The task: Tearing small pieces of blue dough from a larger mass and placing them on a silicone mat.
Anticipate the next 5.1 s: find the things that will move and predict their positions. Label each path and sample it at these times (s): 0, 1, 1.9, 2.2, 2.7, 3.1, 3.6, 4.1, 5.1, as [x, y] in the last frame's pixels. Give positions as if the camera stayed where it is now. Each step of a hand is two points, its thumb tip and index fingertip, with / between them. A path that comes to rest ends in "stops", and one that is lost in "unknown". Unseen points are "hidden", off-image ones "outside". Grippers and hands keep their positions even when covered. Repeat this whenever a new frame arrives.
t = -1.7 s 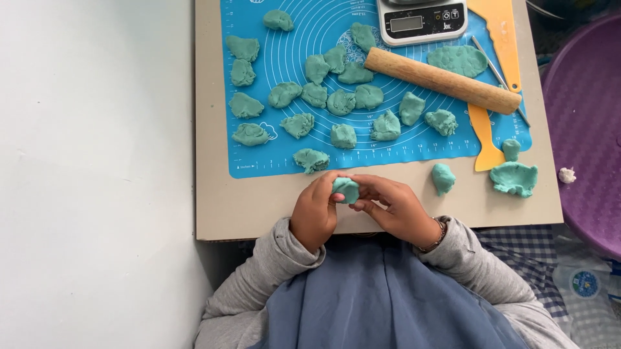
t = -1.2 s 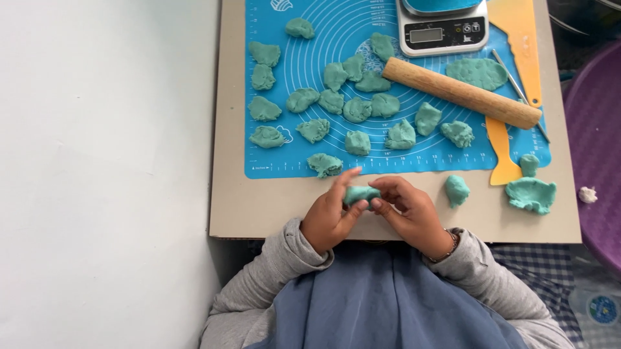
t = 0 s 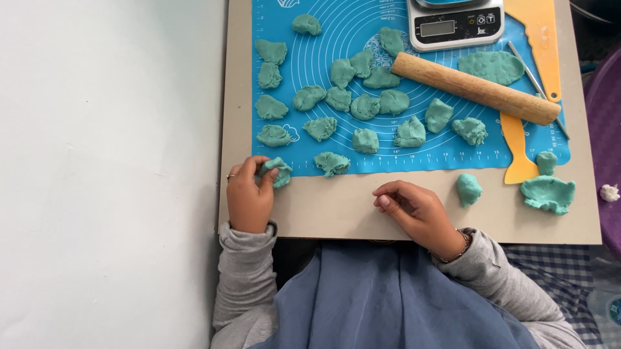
blue dough piece: [548, 194] [553, 202] [518, 190] [395, 213] [357, 191] [384, 201] [401, 192] [373, 193] [407, 208]
blue dough lump: [469, 189] [469, 189] [469, 189] [469, 189] [469, 189] [505, 194] [547, 198] stops
left hand: [277, 169]/[267, 163] [265, 166]/[260, 163] [273, 172]/[275, 167] [390, 217]/[393, 182] [343, 189]/[350, 177] [398, 218]/[385, 191] [392, 198]/[400, 173] [362, 188]/[385, 189] [398, 199]/[414, 208]
right hand: [382, 194]/[375, 193] [538, 205]/[562, 192] [500, 203]/[507, 169] [392, 205]/[379, 203] [410, 205]/[394, 210] [507, 199]/[516, 183] [540, 199]/[568, 175] [406, 210]/[399, 179] [564, 159]/[572, 144]

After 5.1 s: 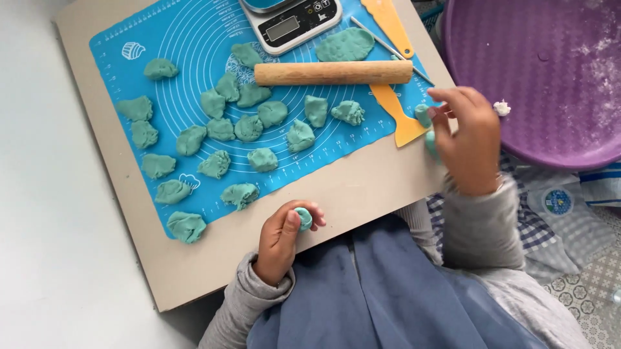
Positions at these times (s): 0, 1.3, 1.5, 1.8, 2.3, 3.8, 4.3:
blue dough piece: [302, 218] [286, 202] [291, 199] [293, 200] [292, 199] [245, 204] [253, 221]
small blue dough bit: [423, 115] [374, 113] [326, 196] [327, 191] [390, 105] [384, 71] [384, 71]
wooden rolling pin: [333, 74] [333, 74] [333, 74] [333, 74] [332, 78] [328, 90] [328, 90]
left hand: [296, 209]/[319, 208] [277, 204]/[300, 190] [290, 201]/[302, 184] [291, 201]/[303, 188] [291, 200]/[303, 188] [259, 214]/[263, 177] [269, 218]/[278, 217]
right hand: [428, 107]/[426, 93] [406, 119]/[365, 103] [339, 185]/[317, 179] [335, 181]/[326, 184] [399, 87]/[372, 70] [268, 217]/[253, 215] [283, 216]/[269, 194]

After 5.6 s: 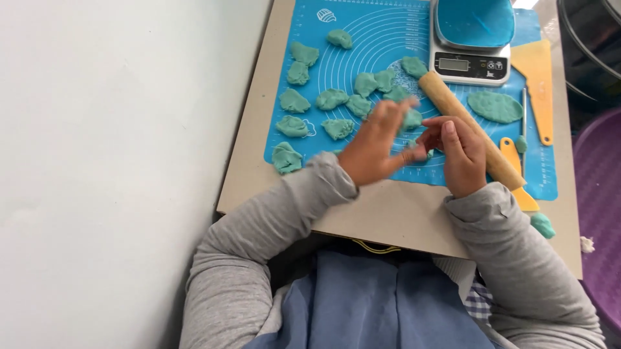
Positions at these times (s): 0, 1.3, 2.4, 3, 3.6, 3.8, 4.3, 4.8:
blue dough piece: [332, 99] [332, 99] [332, 99] [332, 99] [328, 83] [336, 48] [330, 55] [334, 55]
left hand: [421, 151]/[418, 102] [318, 22]/[321, 11] [308, 45]/[321, 38] [307, 73]/[312, 66] [301, 67]/[308, 62] [302, 70]/[310, 63] stops
right hand: [450, 120]/[426, 120] [429, 139]/[415, 142] [404, 133]/[410, 123] [332, 88]/[329, 74] [333, 82]/[330, 77] [339, 52]/[342, 47] [339, 55]/[342, 46] [338, 69]/[347, 56]

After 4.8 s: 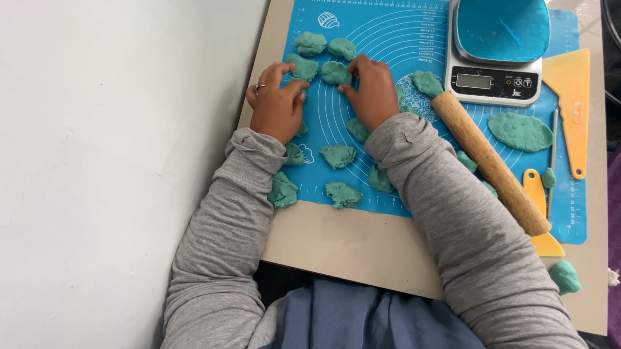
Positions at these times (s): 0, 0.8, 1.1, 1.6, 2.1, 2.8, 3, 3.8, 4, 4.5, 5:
blue dough piece: [338, 156] [333, 158] [335, 161] [330, 92] [324, 96] stops
blue dough piece: [358, 129] [358, 129] [358, 129] [358, 129] [358, 129] [358, 129] [359, 128] [327, 128] stops
left hand: [298, 96]/[307, 89] [292, 93]/[299, 86] [270, 94]/[289, 80] [287, 95]/[296, 89] [293, 99]/[304, 94] [284, 94]/[298, 86] [281, 93]/[296, 84] [283, 87]/[290, 76] [303, 97]/[305, 93] [321, 124]/[311, 100] [322, 147]/[319, 84]
right hand: [340, 87]/[350, 74] [348, 172]/[330, 147] [348, 172]/[329, 147] [334, 97]/[324, 76] [333, 100]/[328, 84] [369, 136]/[353, 111] [376, 139]/[355, 116] [330, 126]/[327, 118] [329, 119]/[324, 117] [354, 87]/[347, 93] [378, 117]/[363, 83]

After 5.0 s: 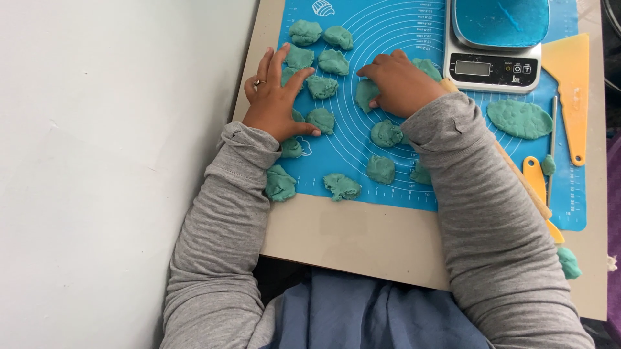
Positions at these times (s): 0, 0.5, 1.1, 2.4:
blue dough piece: [367, 95] [358, 96] [320, 147] [314, 142]
blue dough piece: [342, 186] [342, 186] [342, 186] [311, 182]
left hand: [319, 138]/[314, 73] [315, 120]/[290, 42] [303, 124]/[296, 55] [300, 104]/[289, 55]
right hand: [375, 107]/[359, 73] [360, 111]/[353, 89] [327, 154]/[310, 129] [318, 197]/[316, 175]

